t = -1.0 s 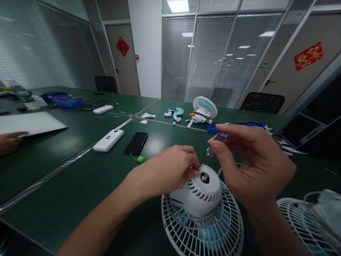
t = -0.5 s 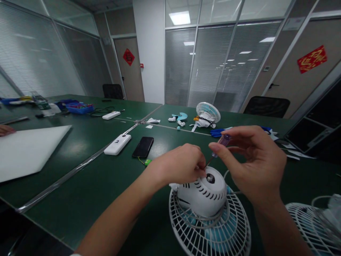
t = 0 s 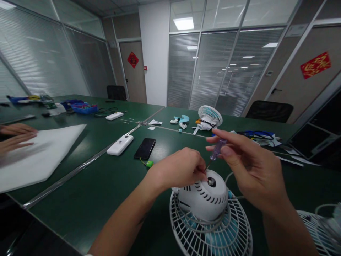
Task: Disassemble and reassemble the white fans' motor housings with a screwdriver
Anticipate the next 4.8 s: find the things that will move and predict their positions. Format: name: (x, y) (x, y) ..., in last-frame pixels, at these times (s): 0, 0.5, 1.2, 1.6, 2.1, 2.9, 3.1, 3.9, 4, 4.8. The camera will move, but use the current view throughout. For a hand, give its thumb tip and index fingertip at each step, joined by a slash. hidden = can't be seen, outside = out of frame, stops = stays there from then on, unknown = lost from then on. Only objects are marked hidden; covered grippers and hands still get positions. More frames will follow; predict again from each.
purple-handled screwdriver: (215, 154) (224, 155) (292, 157) (273, 167) (290, 174) (258, 184) (253, 183) (236, 182) stops
round light blue knob: hidden hidden (172, 179) (172, 179) (170, 172) (230, 173) (226, 175) (218, 183) stops
left hand: (203, 179)/(203, 179) (207, 177)/(208, 178) (208, 174)/(212, 178) (178, 173)/(183, 158) (173, 176)/(179, 172) (231, 161)/(235, 156) (228, 158)/(230, 155) (214, 219)/(221, 158) (217, 220)/(231, 167) (231, 211)/(230, 181)
right hand: (218, 149)/(211, 133) (225, 146)/(229, 133) (314, 131)/(317, 114) (264, 143)/(261, 136) (280, 143)/(267, 138) (224, 194)/(231, 177) (220, 180)/(222, 173) (217, 179)/(210, 178) (217, 179)/(211, 178) (215, 179)/(215, 179)

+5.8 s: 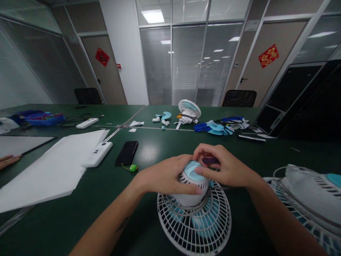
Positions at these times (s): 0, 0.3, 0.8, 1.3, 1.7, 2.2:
purple-handled screwdriver: (212, 162) (211, 165) (217, 164) (208, 163) (228, 164) (266, 190)
left hand: (205, 195)/(202, 169) (204, 195)/(204, 167) (206, 197)/(206, 169) (207, 187)/(204, 170) stops
right hand: (193, 171)/(194, 164) (193, 172)/(201, 166) (198, 172)/(191, 168) (182, 171)/(199, 168) (203, 156)/(207, 153) (254, 172)/(247, 164)

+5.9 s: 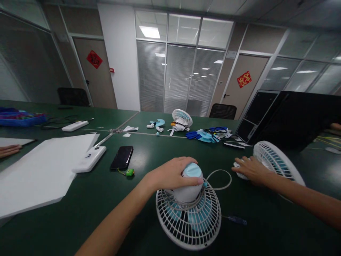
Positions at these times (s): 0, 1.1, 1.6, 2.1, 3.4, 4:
white fan with blue blades: (188, 204) (188, 204) (189, 201) (193, 178) (225, 147) (225, 147)
white fan with blue blades: (269, 166) (271, 177) (266, 189) (271, 196) (274, 202) (230, 178)
round light blue knob: (192, 171) (192, 171) (194, 170) (193, 152) (229, 133) (229, 133)
left hand: (204, 182)/(200, 165) (204, 182)/(200, 165) (201, 198)/(203, 154) (200, 167)/(199, 149) unknown
right hand: (252, 174)/(232, 169) (262, 157)/(273, 149) (259, 181)/(290, 165) (266, 184)/(283, 170) (274, 197)/(291, 180) (220, 168)/(232, 150)

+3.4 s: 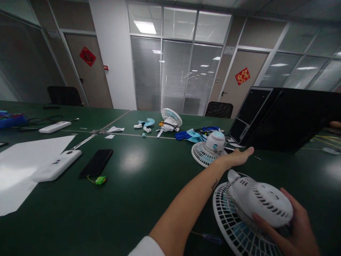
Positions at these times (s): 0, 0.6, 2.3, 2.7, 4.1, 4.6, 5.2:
purple-handled screwdriver: (205, 236) (205, 236) (205, 236) (205, 236) hidden (136, 161) (194, 191)
white fan with blue blades: (256, 219) (204, 190) (151, 192) (121, 236) (112, 254) (114, 247) (119, 235)
round light blue knob: hidden (282, 212) hidden (180, 198) (176, 206) stops
right hand: (257, 212)/(279, 191) (196, 178)/(212, 156) unknown

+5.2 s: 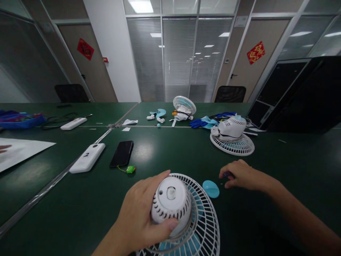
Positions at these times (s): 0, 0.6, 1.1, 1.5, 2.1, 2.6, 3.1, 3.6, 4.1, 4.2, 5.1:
purple-handled screwdriver: (228, 175) (225, 159) (196, 178) (187, 181) (186, 187) (192, 175) (194, 182) (192, 179) (194, 187) (195, 187) (235, 153)
white fan with blue blades: (177, 217) (179, 222) (189, 226) (186, 225) (182, 231) (182, 225) (181, 221) (182, 224) (181, 222) (181, 223) (186, 216)
tiny metal screw: (222, 184) (203, 185) (177, 185) (175, 185) (172, 183) (170, 182) hidden hidden hidden hidden (176, 185)
left hand: (175, 221)/(170, 174) (180, 218)/(172, 175) (194, 212)/(185, 172) (195, 217)/(182, 183) (193, 217)/(183, 174) (193, 222)/(182, 181) (190, 224)/(187, 185) (193, 227)/(190, 186) (197, 225)/(199, 184) (197, 225)/(198, 184) (196, 223)/(192, 181)
right hand: (224, 184)/(220, 180) (211, 164)/(209, 166) (177, 184)/(176, 185) (171, 190)/(171, 194) (176, 188)/(169, 193) (171, 179)/(173, 181) (173, 186)/(172, 190) (170, 185)/(172, 187) (181, 183)/(172, 190) (182, 184)/(171, 189) (238, 129)/(216, 132)

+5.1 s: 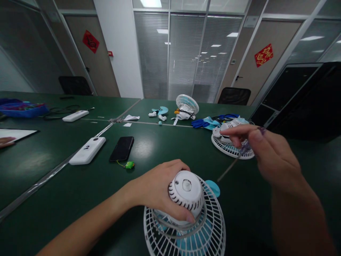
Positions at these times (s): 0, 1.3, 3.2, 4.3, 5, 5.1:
purple-handled screwdriver: (241, 154) hidden (186, 155) (187, 159) (184, 158) (189, 159)
left hand: (195, 223)/(192, 180) (189, 191)/(195, 188) (183, 180)/(193, 178) (188, 180)/(204, 190) (187, 180)/(203, 187) (187, 180)/(201, 187)
right hand: (245, 130)/(222, 132) (168, 188)/(161, 178) (175, 159)/(181, 140) (190, 155)/(175, 138) (181, 158)/(177, 145) (177, 162)/(186, 150)

